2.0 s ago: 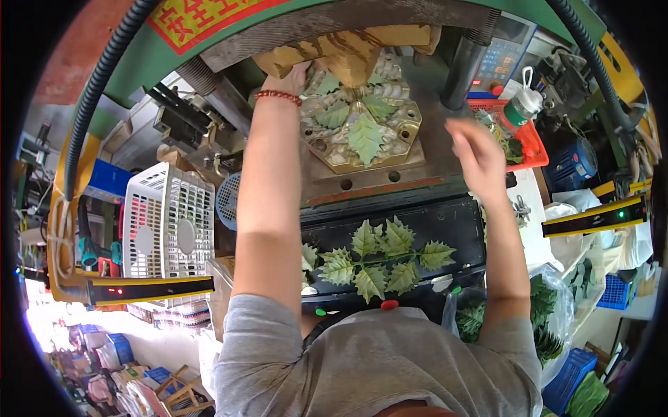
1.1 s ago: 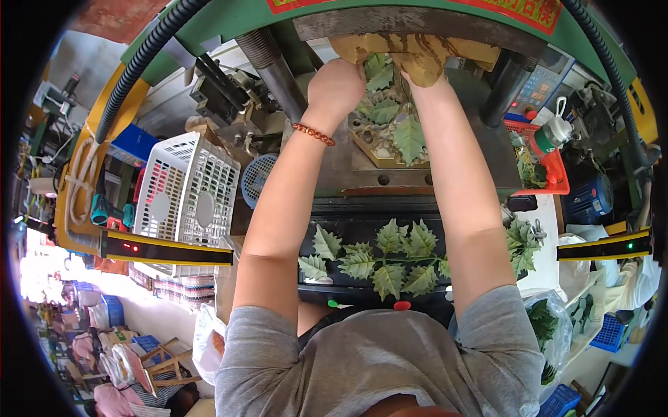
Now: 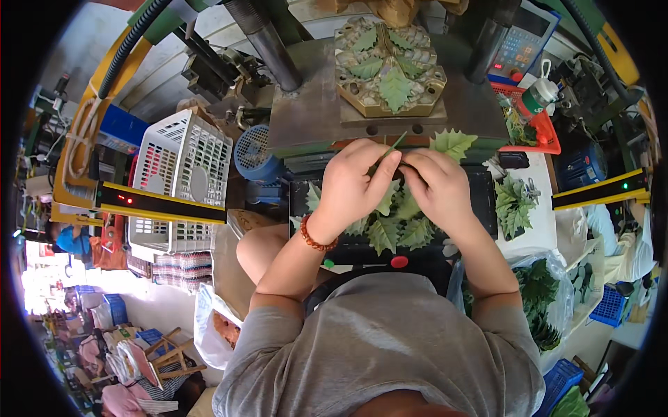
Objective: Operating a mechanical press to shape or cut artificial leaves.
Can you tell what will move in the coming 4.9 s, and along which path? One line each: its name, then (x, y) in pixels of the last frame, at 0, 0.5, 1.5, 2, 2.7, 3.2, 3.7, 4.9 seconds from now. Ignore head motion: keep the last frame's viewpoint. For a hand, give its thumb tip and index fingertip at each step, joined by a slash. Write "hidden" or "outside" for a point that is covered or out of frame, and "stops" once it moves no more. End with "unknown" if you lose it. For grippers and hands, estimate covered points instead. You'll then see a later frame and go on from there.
green artificial leaf sprig: (417, 167) (499, 202) (513, 204) stops
large green artificial leaf: hidden hidden hidden hidden (378, 237) (366, 240) (356, 230) (376, 221)
left hand: (399, 166)/(391, 165) (242, 244)/(242, 238) (328, 265)/(316, 267) (335, 259)/(324, 256) (361, 215)/(366, 220) (342, 203)/(355, 202) (331, 201)/(328, 213) (340, 183)/(335, 182)
right hand: (405, 172)/(407, 162) (487, 214)/(489, 210) (455, 261)/(469, 268) (448, 261)/(462, 265) (380, 222)/(378, 215) (376, 235)/(375, 225) (375, 239)/(378, 236) (384, 197)/(378, 194)

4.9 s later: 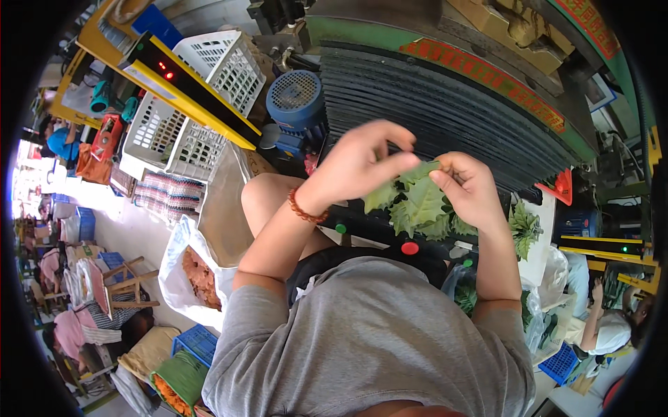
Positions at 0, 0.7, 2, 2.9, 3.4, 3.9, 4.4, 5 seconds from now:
large green artificial leaf: (421, 196) (425, 182) (417, 105) (412, 84) (397, 99) (415, 87) (388, 104) (413, 125)
left hand: (404, 147)/(397, 144) (414, 166)/(410, 164) (408, 100)/(397, 114) (408, 81)/(405, 94) (391, 93)/(388, 107) (403, 83)/(391, 101) (393, 96)/(384, 113) (415, 104)/(410, 112)
right hand: (435, 176)/(432, 171) (440, 175)/(435, 170) (458, 11)/(460, 4) (459, 38)/(460, 47) (465, 17)/(468, 25) (427, 67)/(421, 62) (449, 34)/(449, 28) (450, 53)/(449, 53)

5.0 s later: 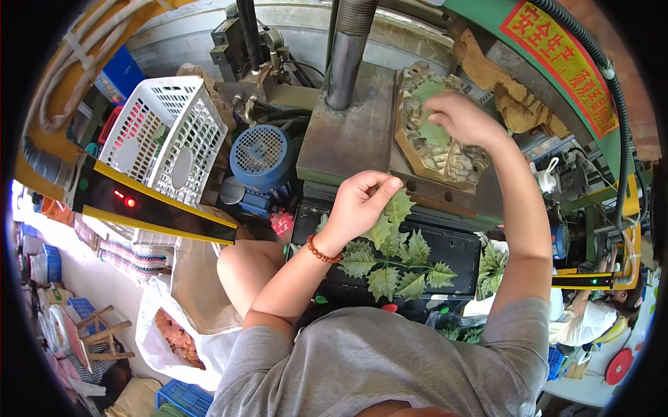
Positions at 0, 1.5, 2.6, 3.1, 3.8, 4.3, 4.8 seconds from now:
large green artificial leaf: (396, 206) (363, 198) (437, 194) (426, 210) (416, 241) (464, 194) (451, 163)
left hand: (398, 184)/(392, 192) (356, 188)/(354, 193) (421, 178)/(417, 157) (420, 159)/(410, 145) (406, 221)/(406, 216) (386, 174)/(388, 173) (447, 145)/(449, 131)
right hand: (433, 123)/(433, 122) (437, 129)/(432, 123) (438, 173)/(439, 170) (424, 191)/(425, 188) (412, 214)/(416, 210) (468, 201)/(469, 202) (471, 147)/(469, 138)

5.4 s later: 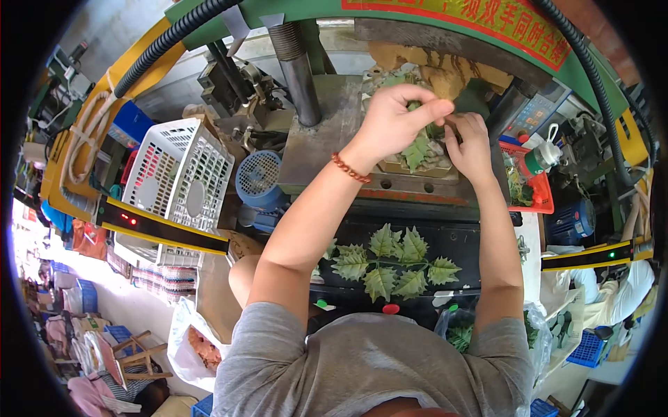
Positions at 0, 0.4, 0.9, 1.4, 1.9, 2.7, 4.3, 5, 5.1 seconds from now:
green artificial leaf sprig: (426, 117) (421, 96) (408, 82) (405, 206) (390, 258) stops
small green artificial leaf: hidden hidden hidden hidden hidden hidden (390, 297) (367, 309) (363, 307)
left hand: (444, 107)/(439, 111) (409, 115)/(399, 113) (389, 90)/(378, 86) (328, 216)/(324, 216) (319, 303)/(304, 304) (353, 286)/(341, 286) (378, 290)/(372, 293) (358, 291)/(350, 291) (366, 306)/(357, 306)
right hand: (449, 125)/(445, 116) (456, 52)/(442, 38) (451, 42)/(439, 25) (427, 228)/(427, 237) (453, 308)/(468, 309) (438, 264)/(433, 253) (387, 281)/(383, 276) (390, 307)/(386, 298) (390, 321)/(388, 311)

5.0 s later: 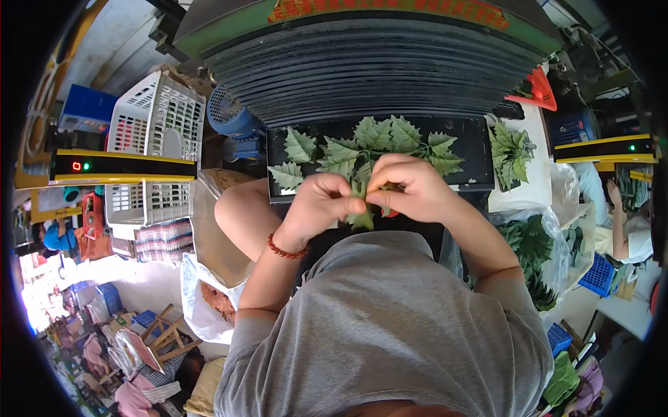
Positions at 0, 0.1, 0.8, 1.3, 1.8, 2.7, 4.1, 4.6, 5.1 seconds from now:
small green artificial leaf: (359, 206) (355, 206) (375, 195) (393, 145) (411, 110) (325, 65) (322, 65) (365, 2) outside
left hand: (346, 188)/(337, 190) (358, 204)/(347, 205) (355, 173)/(354, 180) (372, 170)/(371, 165) (378, 145)/(382, 144) (321, 56)/(324, 56) (310, 68)/(309, 61) (317, 118)/(317, 114) (288, 155)/(278, 160)
right hand: (386, 199)/(377, 188) (387, 216)/(381, 202) (394, 207)/(391, 204) (401, 136)/(394, 124) (431, 112)/(426, 105) outside outside outside (367, 5)/outside

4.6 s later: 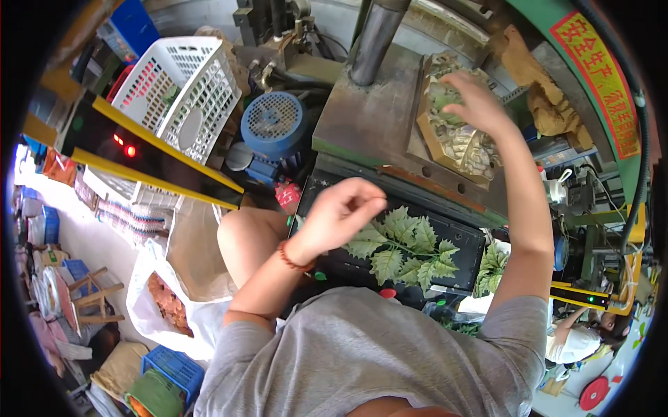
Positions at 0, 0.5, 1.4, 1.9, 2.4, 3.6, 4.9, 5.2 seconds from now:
pale green artificial leaf: (339, 212) (339, 212) (337, 205) (359, 209) (423, 264) (440, 233) (432, 251) (426, 240)
left hand: (376, 206)/(376, 202) (318, 213)/(303, 211) (328, 186)/(323, 186) (344, 209)/(339, 210) (423, 269)/(398, 265) (435, 214)/(439, 212) (430, 201)/(433, 214) (420, 205)/(425, 207)
right hand: (451, 104)/(447, 89) (458, 120)/(452, 103) (340, 223)/(356, 215) (358, 213)/(360, 218) (396, 272)/(401, 272) (444, 233)/(433, 242) (435, 236)/(444, 221) (434, 259)/(446, 242)

